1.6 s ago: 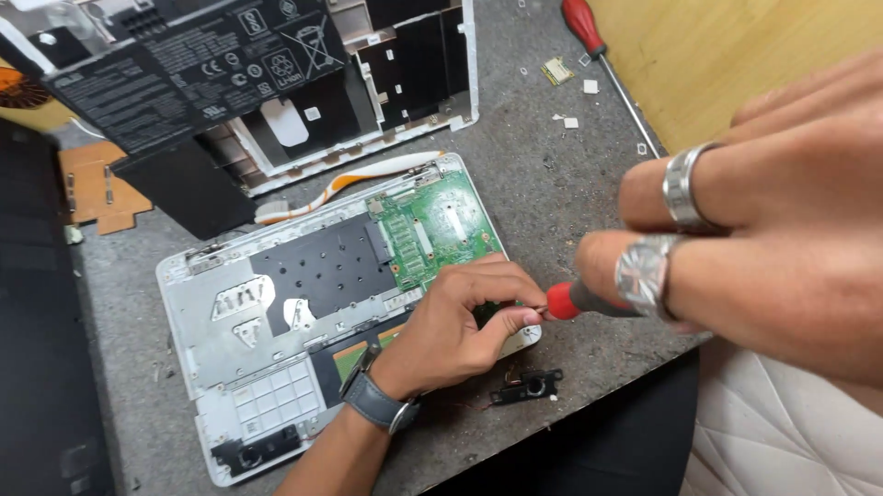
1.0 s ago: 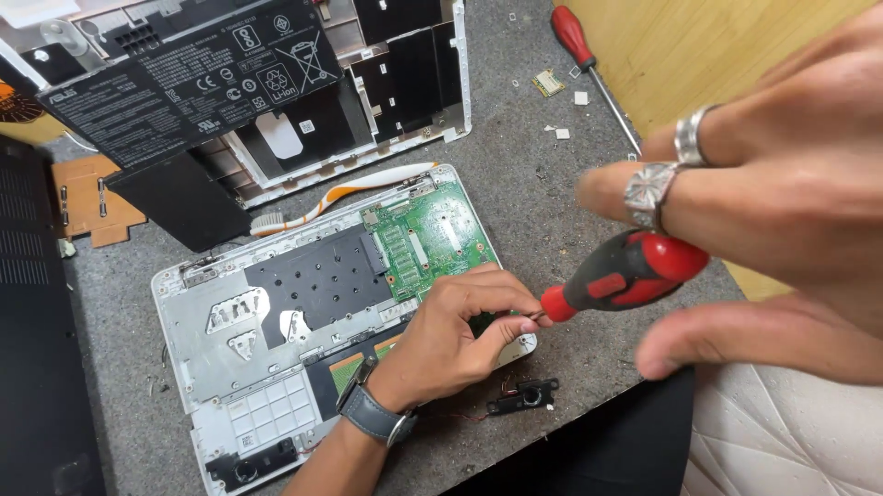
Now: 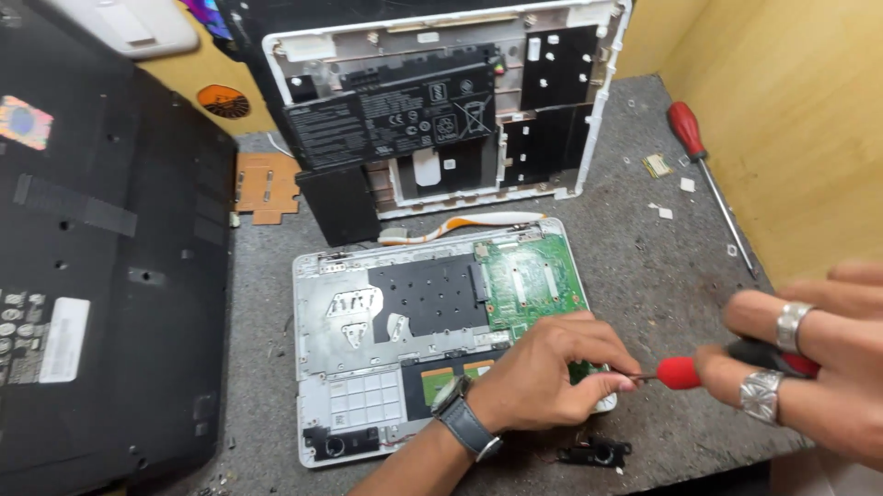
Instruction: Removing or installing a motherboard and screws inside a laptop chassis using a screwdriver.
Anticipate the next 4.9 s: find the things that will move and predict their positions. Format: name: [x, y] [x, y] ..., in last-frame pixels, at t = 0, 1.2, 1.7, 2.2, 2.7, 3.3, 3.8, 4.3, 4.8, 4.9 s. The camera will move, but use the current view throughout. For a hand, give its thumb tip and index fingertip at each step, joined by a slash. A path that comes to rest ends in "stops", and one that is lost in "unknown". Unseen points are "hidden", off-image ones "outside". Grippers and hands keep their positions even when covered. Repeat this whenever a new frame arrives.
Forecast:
red and black screwdriver: [683, 372] [694, 372] [702, 372] [680, 372] [727, 246] [608, 331] [553, 294] stops
left hand: [634, 380]/[641, 379] [571, 318]/[593, 321] [571, 316]/[589, 320] [571, 314]/[586, 320] [542, 294]/[568, 243] [547, 258]/[590, 314] [545, 244]/[600, 281] [551, 248]/[601, 280] stops
right hand: [720, 455]/[703, 349] [679, 367]/[740, 351] [714, 385]/[751, 352] [713, 377]/[729, 361] [755, 289]/[781, 271] [463, 426]/[428, 385] outside outside outside outside

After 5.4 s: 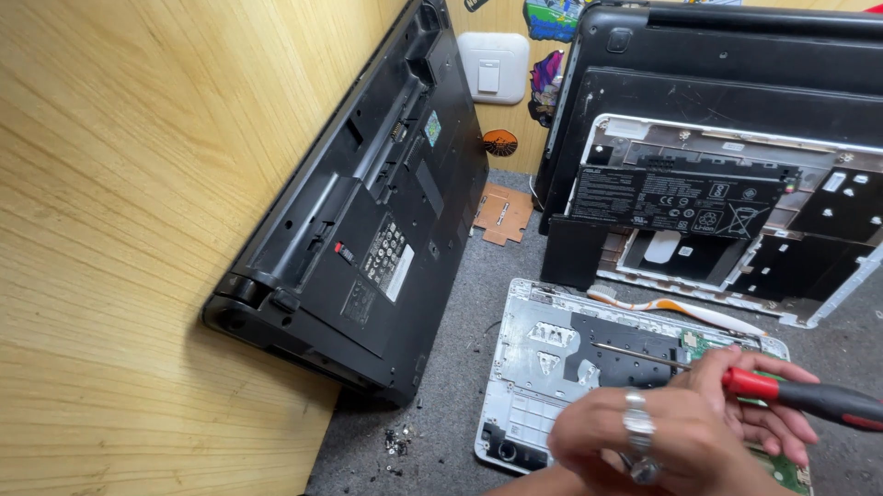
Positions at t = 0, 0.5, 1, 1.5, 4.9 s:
red and black screwdriver: [746, 383] [716, 359] [718, 363] [721, 365] hidden
left hand: [745, 341]/[817, 388] [702, 326]/[777, 356] [708, 332]/[781, 362] [712, 333]/[785, 364] outside/[773, 458]
right hand: [515, 448]/[507, 451] outside outside outside unknown

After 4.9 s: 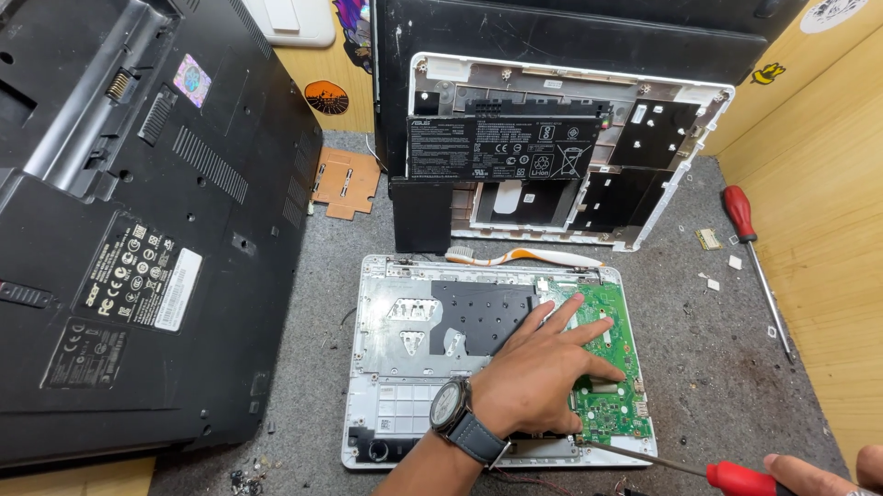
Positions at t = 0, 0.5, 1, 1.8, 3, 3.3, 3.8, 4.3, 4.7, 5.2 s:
red and black screwdriver: hidden hidden [833, 494] [618, 471] [562, 353] [557, 349] [555, 353] [561, 359] [573, 363] [581, 371]
left hand: [572, 436]/[621, 383] [572, 455]/[580, 436] [574, 453]/[589, 452] [598, 459]/[617, 351] [521, 345]/[557, 269] [516, 347]/[559, 274] [521, 349]/[558, 287] [521, 348]/[538, 346] [523, 349]/[541, 356] [529, 350]/[540, 360]

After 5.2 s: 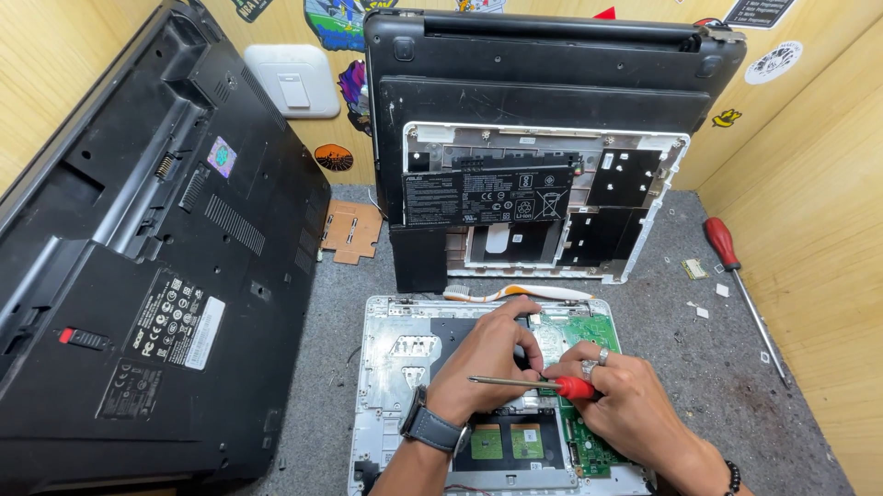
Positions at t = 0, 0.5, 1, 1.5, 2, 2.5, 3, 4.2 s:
red and black screwdriver: [574, 389] [644, 372] [667, 406] [667, 402] [684, 392] [645, 349] [564, 343] [538, 353]
left hand: [524, 371]/[534, 379] [537, 359]/[539, 370] [539, 328]/[544, 340] [541, 331]/[546, 339] [540, 331]/[553, 330] [533, 345]/[537, 327] [541, 383]/[549, 322] [536, 384]/[544, 320]
right hand: [560, 376]/[549, 381] [617, 388]/[612, 357] [658, 422]/[652, 379] [660, 416]/[656, 369] [682, 401]/[678, 360] [619, 357]/[632, 363] [552, 352]/[596, 367] [565, 364]/[572, 363]

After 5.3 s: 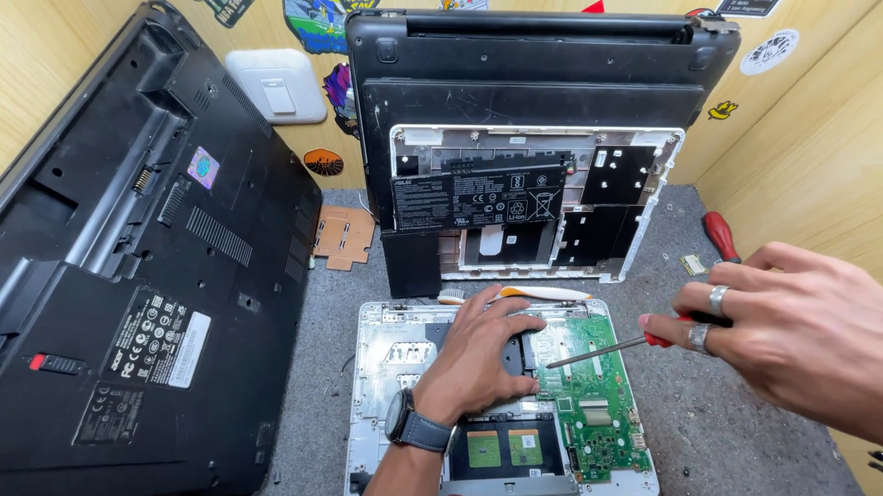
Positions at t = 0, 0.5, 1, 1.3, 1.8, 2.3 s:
red and black screwdriver: [658, 338] [629, 340] [613, 345] [627, 323] [588, 347] [548, 371]
right hand: [718, 332]/[642, 314] [683, 336]/[634, 325] [653, 352]/[631, 326] [583, 389]/[617, 407] [580, 363]/[609, 397] [574, 346]/[585, 358]

